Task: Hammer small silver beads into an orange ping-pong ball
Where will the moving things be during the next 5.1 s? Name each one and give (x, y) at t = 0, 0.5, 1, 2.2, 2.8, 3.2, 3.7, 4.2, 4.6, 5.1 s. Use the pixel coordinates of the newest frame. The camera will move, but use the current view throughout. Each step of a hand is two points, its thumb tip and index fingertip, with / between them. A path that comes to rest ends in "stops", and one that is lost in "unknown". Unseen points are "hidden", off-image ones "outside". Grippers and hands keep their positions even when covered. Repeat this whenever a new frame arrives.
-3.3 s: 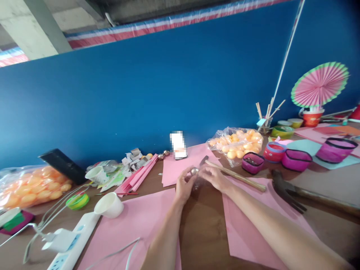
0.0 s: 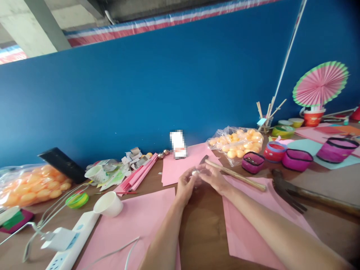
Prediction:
ping-pong ball studded with silver beads: (195, 173) (195, 173) (195, 172) (195, 173) (186, 169) (183, 169) stops
small hammer with light wooden handle: (232, 173) (232, 173) (232, 173) (232, 173) (232, 173) (231, 175) (216, 176) stops
left hand: (197, 174)/(195, 167) (195, 173)/(194, 166) (193, 173)/(194, 166) (195, 173)/(195, 169) (182, 169)/(184, 169) (179, 168)/(181, 168) (182, 169)/(181, 165) (182, 169)/(181, 164) (181, 169)/(183, 165) (180, 169)/(183, 167)
right hand: (199, 174)/(198, 169) (199, 174)/(198, 170) (199, 174)/(198, 169) (201, 170)/(198, 168) (207, 170)/(203, 167) (220, 166)/(216, 165) (205, 171)/(199, 166) (205, 171)/(199, 165) stops

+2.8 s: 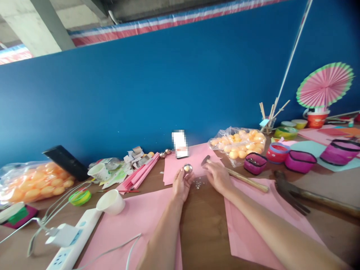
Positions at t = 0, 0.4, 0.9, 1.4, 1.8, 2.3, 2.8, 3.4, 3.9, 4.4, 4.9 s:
small hammer with light wooden handle: (234, 174) (233, 175) (219, 176) (219, 175) (220, 176) (220, 177) (219, 178) (219, 178) (220, 176) stops
left hand: (184, 168)/(186, 168) (181, 168)/(183, 168) (184, 168)/(183, 165) (185, 168)/(183, 163) (183, 168)/(185, 164) (182, 168)/(185, 167) (184, 169)/(183, 168) (181, 168)/(182, 168) (180, 167)/(183, 167) (181, 168)/(181, 162) (185, 169)/(182, 161)
right hand: (209, 170)/(205, 167) (222, 166)/(218, 165) (207, 171)/(201, 166) (208, 171)/(201, 165) (208, 171)/(202, 164) (207, 170)/(203, 164) (205, 173)/(200, 166) (205, 172)/(201, 166) (207, 170)/(203, 164) stops

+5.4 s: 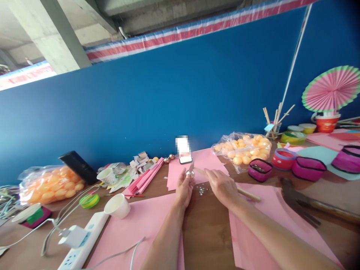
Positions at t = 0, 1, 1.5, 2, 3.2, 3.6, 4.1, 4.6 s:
right hand: (210, 176)/(206, 170) (211, 177)/(206, 172) (211, 176)/(206, 170) (212, 176)/(206, 170) (209, 181)/(204, 176) (210, 184)/(204, 180) (207, 180)/(200, 175) (208, 178)/(204, 173)

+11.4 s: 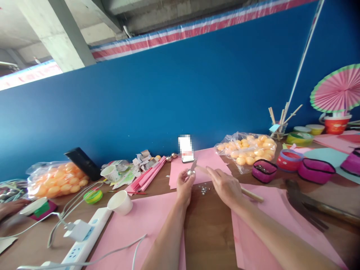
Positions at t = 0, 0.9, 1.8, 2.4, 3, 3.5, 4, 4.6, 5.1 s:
small hammer with light wooden handle: (226, 181) (226, 182) (227, 180) (227, 182) (227, 181) (227, 181) (226, 181) (225, 180) (240, 176)
left hand: (194, 175)/(189, 170) (193, 174)/(191, 170) (189, 173)/(187, 167) (192, 174)/(187, 167) (188, 172)/(188, 167) stops
right hand: (213, 175)/(208, 167) (213, 176)/(208, 167) (214, 174)/(209, 165) (213, 176)/(208, 167) (214, 175)/(208, 167) (214, 175)/(209, 166) (213, 175)/(208, 166) (212, 176)/(207, 168) (226, 170)/(219, 164)

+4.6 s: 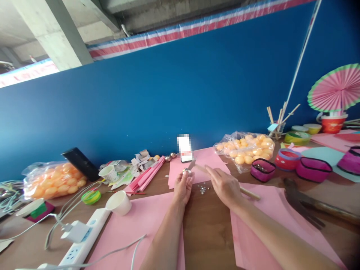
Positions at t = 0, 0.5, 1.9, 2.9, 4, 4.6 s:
ping-pong ball studded with silver beads: (186, 173) (186, 173) (188, 174) (188, 174) (197, 175) (200, 177)
small hammer with light wooden handle: (224, 180) (239, 176) (240, 179) stops
left hand: (187, 172)/(187, 171) (185, 171)/(186, 172) (186, 172)/(188, 171) (187, 172)/(187, 169) (195, 176)/(194, 167) (199, 178)/(197, 169)
right hand: (211, 176)/(206, 167) (225, 170)/(218, 163) (211, 190)/(206, 189) (212, 187)/(207, 190) (206, 178)/(207, 181) (208, 173)/(207, 175)

